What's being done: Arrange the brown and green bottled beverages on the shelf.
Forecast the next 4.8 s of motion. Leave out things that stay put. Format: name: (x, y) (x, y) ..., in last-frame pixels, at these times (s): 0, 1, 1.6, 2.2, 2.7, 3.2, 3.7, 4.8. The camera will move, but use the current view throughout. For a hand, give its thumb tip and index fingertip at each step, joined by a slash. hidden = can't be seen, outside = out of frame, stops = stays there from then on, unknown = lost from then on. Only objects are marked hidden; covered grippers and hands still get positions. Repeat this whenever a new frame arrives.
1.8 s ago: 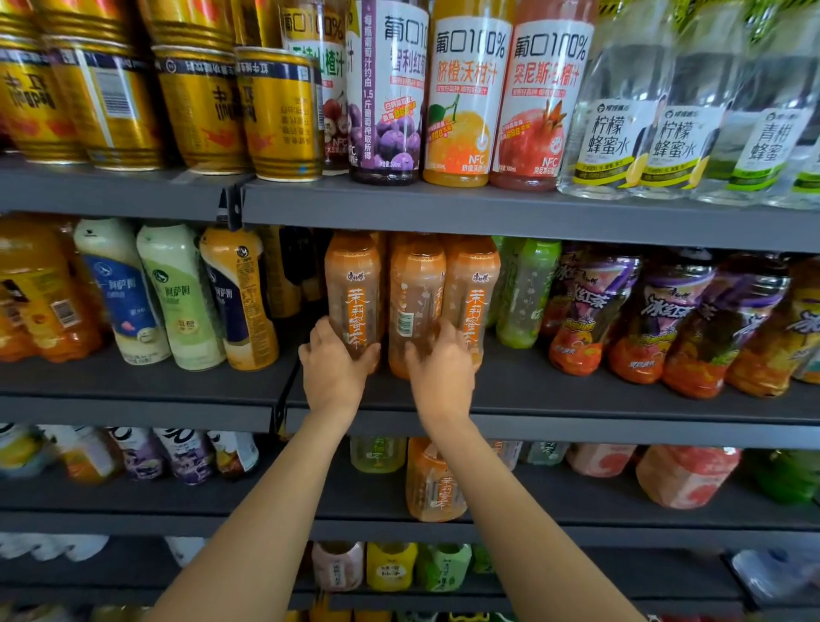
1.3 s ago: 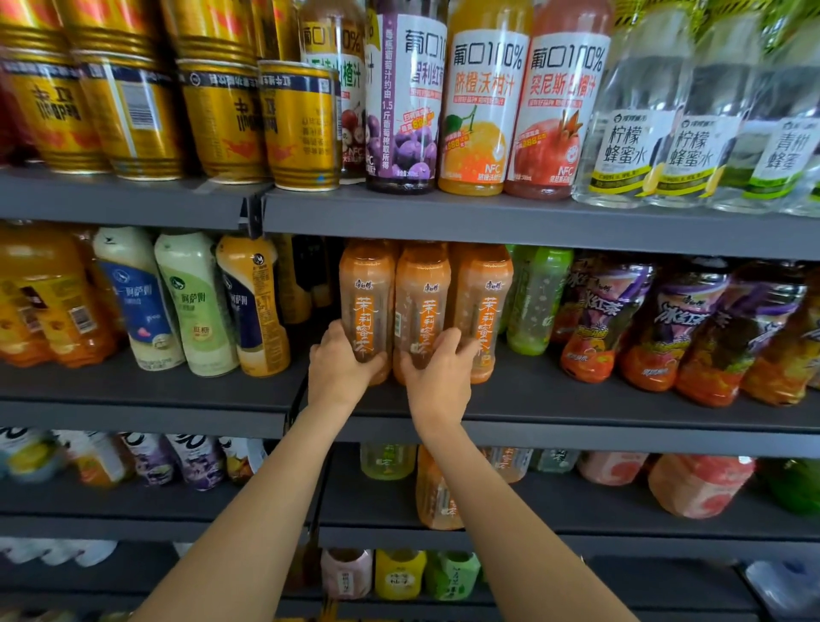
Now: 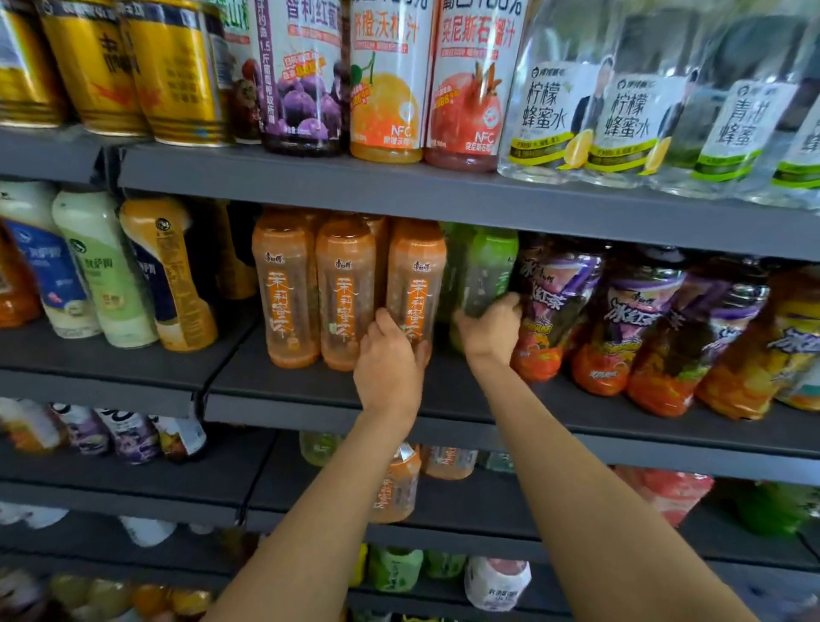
green jasmine tea bottle: (484, 285) (470, 297) (417, 314) (400, 316) (411, 317) (470, 308) (462, 299) (471, 298)
green jasmine tea bottle: hidden hidden (462, 271) (456, 273) (461, 279) (450, 242) hidden hidden
purple-label iced tea bottle: (553, 312) (553, 312) (553, 312) (553, 312) (553, 312) (553, 312) (553, 312) (537, 320)
left hand: (421, 337)/(379, 304) (432, 328)/(381, 298) (445, 340)/(393, 315) (428, 345)/(390, 309) (441, 343)/(395, 312) (482, 333)/(438, 297) (356, 346)/(322, 321) (471, 358)/(456, 325)
right hand: (457, 311)/(501, 302) (438, 343)/(482, 332) (431, 380)/(432, 350) (442, 291)/(465, 276) (471, 314)/(483, 292) (455, 367)/(474, 333) (434, 348)/(475, 317) (508, 359)/(545, 350)

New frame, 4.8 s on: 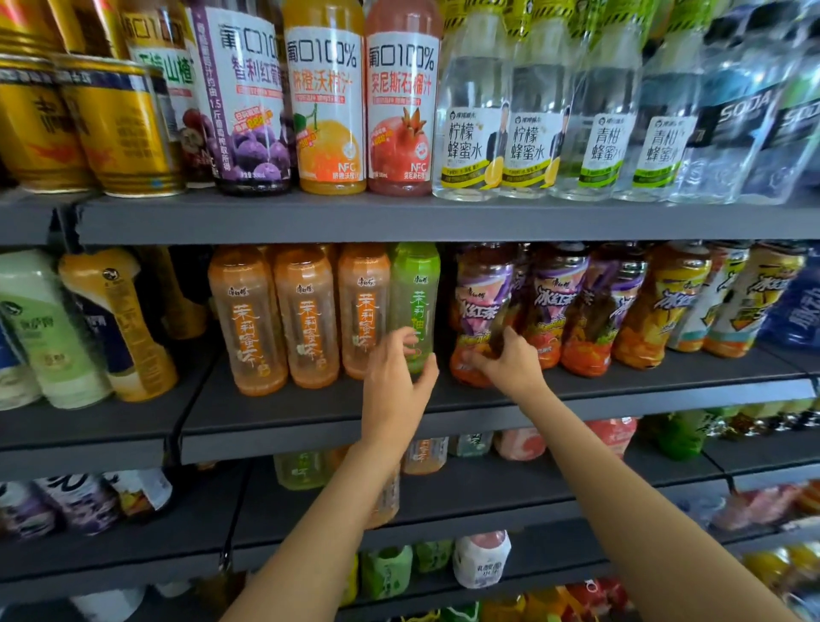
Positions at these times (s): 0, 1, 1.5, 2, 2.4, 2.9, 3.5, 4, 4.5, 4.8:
purple-label iced tea bottle: (482, 312) (432, 322) (432, 322) (437, 321) (467, 310) (483, 299) hidden hidden hidden hidden
purple-label iced tea bottle: hidden (490, 268) (476, 270) (508, 273) (508, 273) hidden hidden hidden hidden hidden
purple-label iced tea bottle: (552, 305) (552, 305) (552, 305) (552, 305) (552, 299) (540, 305) (492, 316) (465, 319) stops
left hand: (434, 353)/(416, 327) (451, 341)/(416, 316) (448, 343)/(418, 316) (457, 341)/(420, 318) (488, 330)/(444, 315) (494, 330)/(458, 308) (518, 337)/(479, 309) (486, 334)/(449, 305) stops
right hand: (463, 349)/(492, 337) (458, 303)/(488, 284) (449, 304)/(476, 293) (495, 305)/(514, 287) (529, 329)/(569, 315) (525, 336)/(554, 323) (489, 359)/(504, 330) (516, 315)/(531, 309) (507, 313)/(516, 302) (524, 316)/(522, 313)

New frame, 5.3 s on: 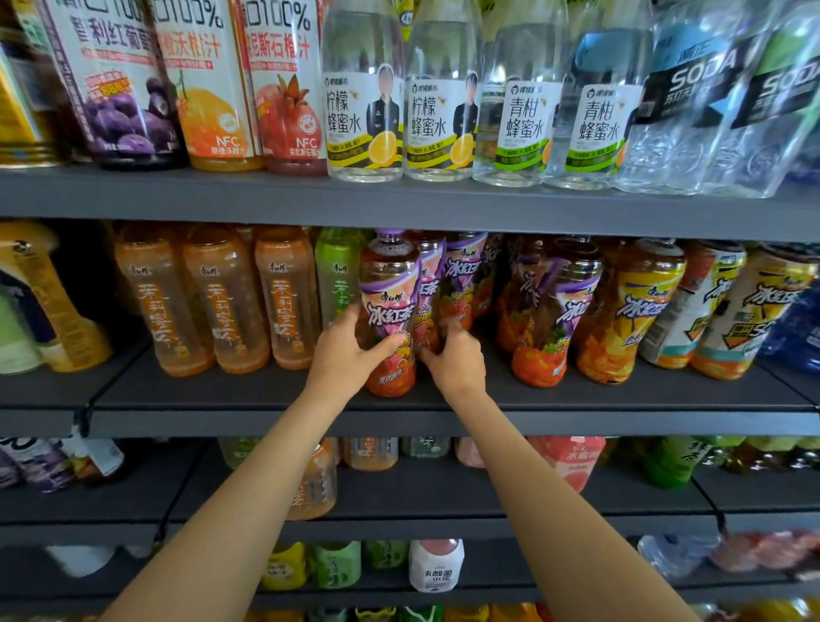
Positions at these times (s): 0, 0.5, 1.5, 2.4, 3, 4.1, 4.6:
purple-label iced tea bottle: (388, 313) (388, 314) (477, 304) (471, 301) (475, 296) stops
purple-label iced tea bottle: (557, 312) (557, 312) (557, 312) (557, 312) (551, 305) (529, 299) (530, 301)
left hand: (404, 332)/(376, 297) (405, 332)/(380, 299) (437, 332)/(408, 313) (422, 344)/(389, 318) (480, 338)/(441, 311) stops
right hand: (417, 346)/(439, 323) (416, 347)/(432, 337) (462, 350)/(485, 326) (461, 348)/(485, 330) (524, 346)/(557, 328) (501, 340)/(538, 332) (499, 340)/(540, 320)

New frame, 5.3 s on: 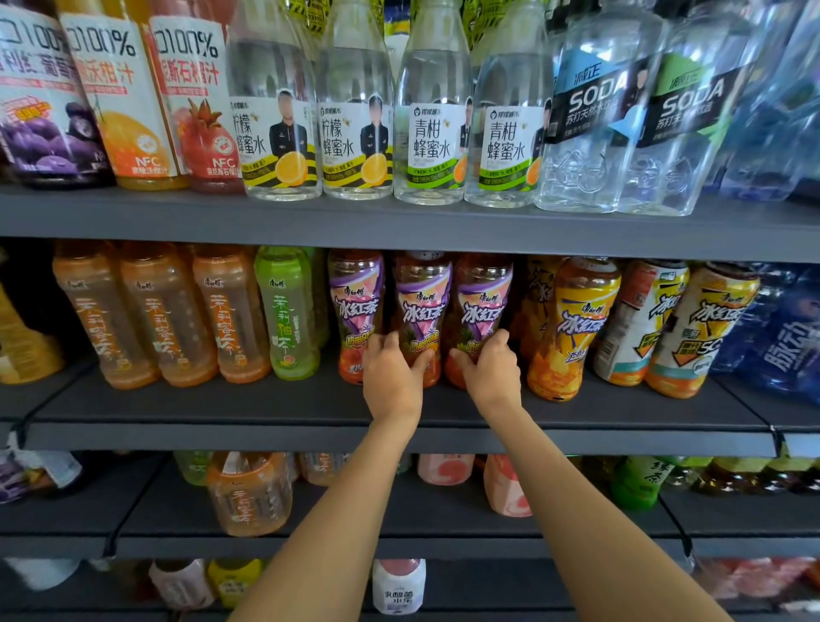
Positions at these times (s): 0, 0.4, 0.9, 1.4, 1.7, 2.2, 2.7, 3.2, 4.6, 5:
purple-label iced tea bottle: (480, 314) (481, 314) (481, 317) (479, 309) (482, 317) (482, 317) (475, 313) (482, 314) (435, 329) (433, 329)
left hand: (425, 342)/(392, 326) (381, 349)/(334, 334) (372, 361)/(334, 335) (484, 360)/(473, 326) (568, 353)/(535, 324) (541, 357)/(523, 336) (491, 358)/(443, 344) (483, 368)/(447, 348) (460, 364)/(410, 351) (457, 364)/(409, 353)
right hand: (454, 349)/(487, 342) (452, 347)/(492, 327) (412, 359)/(442, 333) (540, 352)/(596, 337) (556, 353)/(576, 351) (550, 368)/(575, 349) (549, 374)/(573, 357) (562, 369)/(578, 354) (447, 347)/(472, 330) (503, 309)/(487, 306)

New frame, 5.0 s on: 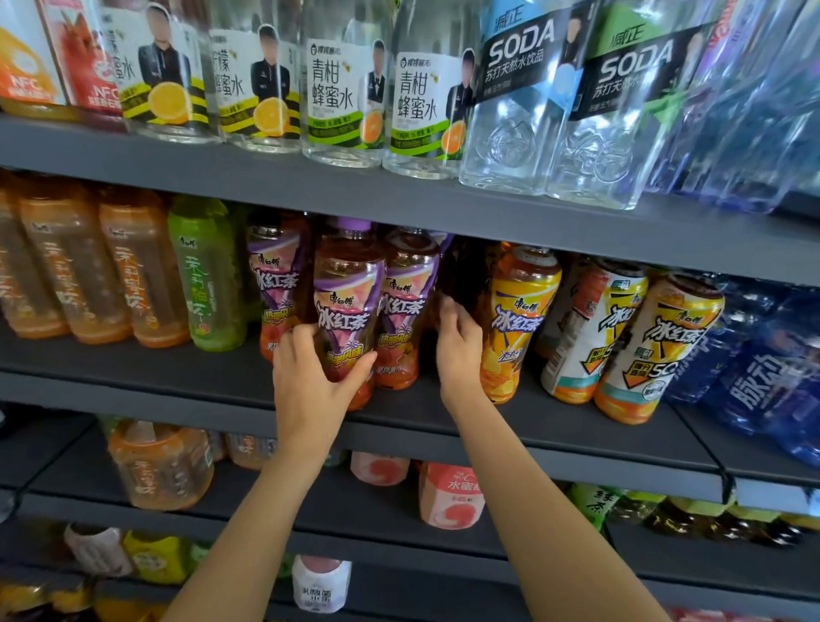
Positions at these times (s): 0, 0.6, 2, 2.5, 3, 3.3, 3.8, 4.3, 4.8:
purple-label iced tea bottle: (347, 312) (346, 312) (366, 313) (403, 301) (408, 304) (413, 299) stops
purple-label iced tea bottle: (405, 307) (405, 307) (418, 286) (437, 266) hidden hidden hidden hidden hidden
left hand: (372, 354)/(323, 336) (373, 357)/(325, 333) (390, 350)/(340, 330) (418, 341)/(367, 317) (360, 339)/(308, 312) (357, 337)/(314, 312) (362, 344)/(315, 317) (332, 335)/(292, 309) (361, 339)/(315, 310)
right hand: (441, 301)/(429, 298) (422, 314)/(435, 294) (406, 333)/(437, 304) (396, 376)/(411, 338) (380, 357)/(420, 335) (388, 347)/(421, 336) (391, 348)/(421, 339) (394, 347)/(425, 335) (384, 334)/(428, 308)

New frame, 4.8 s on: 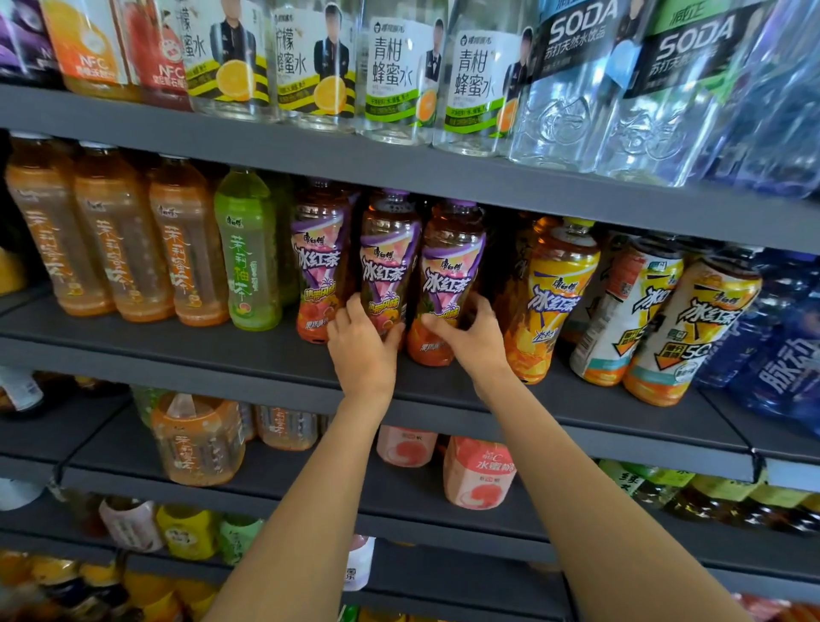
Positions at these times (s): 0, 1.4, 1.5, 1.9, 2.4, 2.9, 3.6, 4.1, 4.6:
purple-label iced tea bottle: (388, 265) (381, 268) (381, 268) (381, 268) (383, 264) (388, 263) (388, 267) (387, 268) (370, 266)
left hand: (396, 319)/(351, 291) (439, 341)/(399, 300) (439, 341)/(399, 300) (450, 335)/(424, 295) (396, 309)/(351, 282) (377, 317)/(357, 293) (337, 312)/(297, 285) (327, 337)/(288, 309) (322, 326)/(281, 295)
right hand: (420, 314)/(460, 291) (461, 310)/(470, 279) (459, 311)/(469, 280) (449, 309)/(467, 282) (440, 316)/(481, 285) (375, 312)/(415, 276) (366, 319)/(408, 297) (365, 322)/(395, 314) (347, 323)/(383, 311)

